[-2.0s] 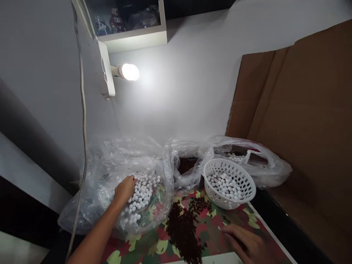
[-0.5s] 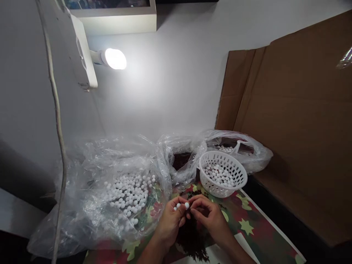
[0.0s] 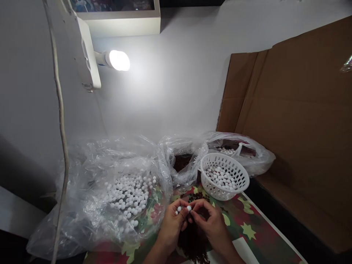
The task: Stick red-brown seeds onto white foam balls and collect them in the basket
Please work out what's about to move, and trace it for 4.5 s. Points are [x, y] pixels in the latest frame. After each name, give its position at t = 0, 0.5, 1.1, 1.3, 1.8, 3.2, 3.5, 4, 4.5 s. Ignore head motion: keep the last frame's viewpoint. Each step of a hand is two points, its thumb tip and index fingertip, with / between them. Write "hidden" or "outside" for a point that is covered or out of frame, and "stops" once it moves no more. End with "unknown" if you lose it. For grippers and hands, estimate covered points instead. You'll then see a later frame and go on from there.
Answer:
handful of white foam balls: [182, 210] [180, 208] [177, 208] [179, 214] [182, 213] [179, 211] [178, 215] stops
bunch of seeded white foam balls: hidden [199, 203] hidden hidden hidden [201, 212] [215, 214] [215, 218] [212, 217]
left hand: [190, 206]/[190, 209] [186, 201]/[188, 201] [182, 200]/[186, 200] [180, 200]/[184, 204] [186, 206]/[186, 212] [183, 200]/[185, 209] [181, 199]/[182, 204] [178, 198]/[183, 205] [186, 205]/[187, 207]
right hand: [191, 211]/[194, 214] [200, 203]/[198, 202] [204, 212]/[199, 210] [201, 212]/[196, 213] [194, 213]/[194, 215] [201, 200]/[199, 202] [204, 206]/[203, 207] [210, 219]/[205, 216] [200, 216]/[199, 217]

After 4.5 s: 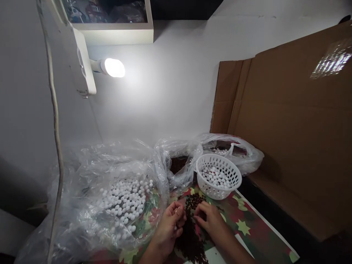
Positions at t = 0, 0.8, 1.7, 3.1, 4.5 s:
handful of white foam balls: [177, 219] [182, 213] [180, 214] [184, 213] [188, 214]
bunch of seeded white foam balls: [209, 217] [204, 215] [199, 218] hidden [212, 217]
left hand: [183, 206]/[184, 209] [188, 211]/[187, 212] [190, 210]/[184, 209] [184, 202]/[186, 210] [195, 212]/[194, 212]
right hand: [197, 217]/[197, 218] [193, 217]/[194, 219] [193, 218]/[192, 214] [203, 207]/[201, 209] [200, 217]/[202, 217]

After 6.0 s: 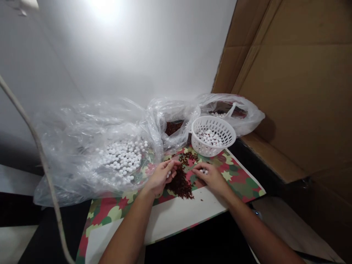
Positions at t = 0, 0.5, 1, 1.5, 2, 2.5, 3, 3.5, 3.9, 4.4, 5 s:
handful of white foam balls: [169, 174] [175, 167] [179, 169] [179, 169] [179, 169] [176, 166] [167, 172] [176, 167] [177, 167] [178, 168] [174, 169]
bunch of seeded white foam balls: [204, 172] [195, 164] [198, 169] [195, 170] [194, 171] [192, 167] [217, 133] hidden hidden hidden hidden
left hand: [176, 161]/[180, 164] [180, 166]/[179, 167] [183, 169]/[180, 169] [184, 170]/[179, 170] [183, 169]/[180, 170] [180, 164]/[174, 162] [172, 162]/[173, 163] [179, 165]/[180, 163] [180, 165]/[177, 167] stops
right hand: [194, 169]/[194, 170] [189, 163]/[190, 165] [186, 166]/[187, 167] [184, 168]/[184, 167] [184, 169]/[182, 168] [183, 168]/[181, 163] [209, 133]/[206, 132] [200, 163]/[198, 164] [186, 169]/[185, 171] [183, 170]/[183, 171] [194, 165]/[192, 162]

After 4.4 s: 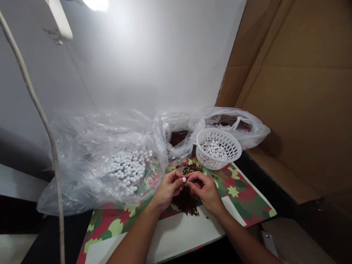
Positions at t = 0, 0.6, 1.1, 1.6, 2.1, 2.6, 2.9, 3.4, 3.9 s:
handful of white foam balls: [183, 180] [179, 181] [177, 178] [182, 181] [181, 181] [176, 182] [174, 185] [183, 179] [183, 181]
bunch of seeded white foam balls: hidden [198, 177] hidden hidden hidden [196, 184] [199, 181] [205, 177] [198, 182]
left hand: [185, 178]/[183, 180] [185, 175]/[184, 178] [180, 172]/[182, 174] [188, 182]/[183, 181] [186, 181]/[179, 181] [185, 176]/[182, 180] [181, 176]/[181, 178] [186, 178]/[185, 176] [186, 179]/[184, 180]
right hand: [188, 182]/[188, 183] [199, 178]/[198, 175] [201, 176]/[197, 176] [190, 180]/[189, 179] [190, 183]/[185, 180] [192, 182]/[193, 180] [205, 175]/[202, 173] [197, 175]/[196, 177] [188, 182]/[189, 183]

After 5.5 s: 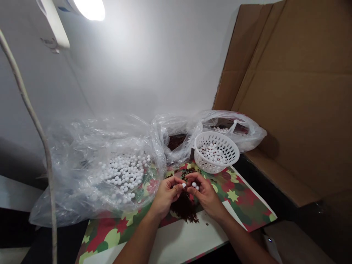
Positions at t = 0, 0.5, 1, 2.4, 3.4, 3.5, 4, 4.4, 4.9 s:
handful of white foam balls: [183, 186] [170, 183] [179, 183] [183, 186] [168, 190] [170, 190] [175, 182] [181, 184] [180, 183]
bunch of seeded white foam balls: [195, 186] [218, 141] hidden hidden hidden hidden hidden hidden hidden
left hand: [184, 184]/[183, 186] [172, 174]/[173, 182] [181, 180]/[181, 183] [186, 186]/[186, 185] [177, 183]/[175, 176] [176, 185]/[174, 179] [180, 181]/[181, 177] [184, 186]/[181, 184] [182, 183]/[178, 185]
right hand: [187, 187]/[186, 180] [215, 143]/[211, 139] [204, 176]/[199, 178] [188, 188]/[188, 189] [196, 178]/[195, 175] [194, 180]/[192, 176] [190, 184]/[188, 185] [187, 183]/[185, 184] [186, 187]/[182, 186]

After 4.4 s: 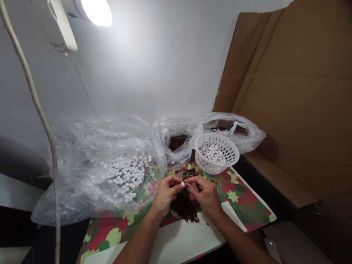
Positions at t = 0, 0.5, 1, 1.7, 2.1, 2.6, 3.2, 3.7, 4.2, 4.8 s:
handful of white foam balls: [182, 184] [181, 183] [181, 182] [169, 190] [174, 181] [181, 182] [182, 185] hidden hidden hidden
bunch of seeded white foam balls: hidden hidden [197, 187] [202, 186] [204, 185] [197, 186] [197, 187] [211, 161] hidden hidden
handful of white foam balls: hidden hidden hidden hidden hidden hidden hidden hidden [136, 166] [121, 165]
left hand: [185, 185]/[182, 184] [183, 183]/[179, 184] [184, 183]/[181, 183] [170, 182]/[170, 177] [180, 179]/[179, 175] [183, 182]/[180, 182] [183, 184]/[181, 185] [149, 167]/[149, 167] [143, 167]/[139, 164] [128, 162]/[130, 163]
right hand: [188, 183]/[186, 183] [187, 187]/[183, 186] [182, 191]/[183, 183] [192, 182]/[193, 183] [191, 183]/[192, 184] [185, 184]/[185, 185] [184, 186]/[185, 186] [202, 158]/[199, 154] [208, 163]/[202, 163] [197, 199]/[194, 203]

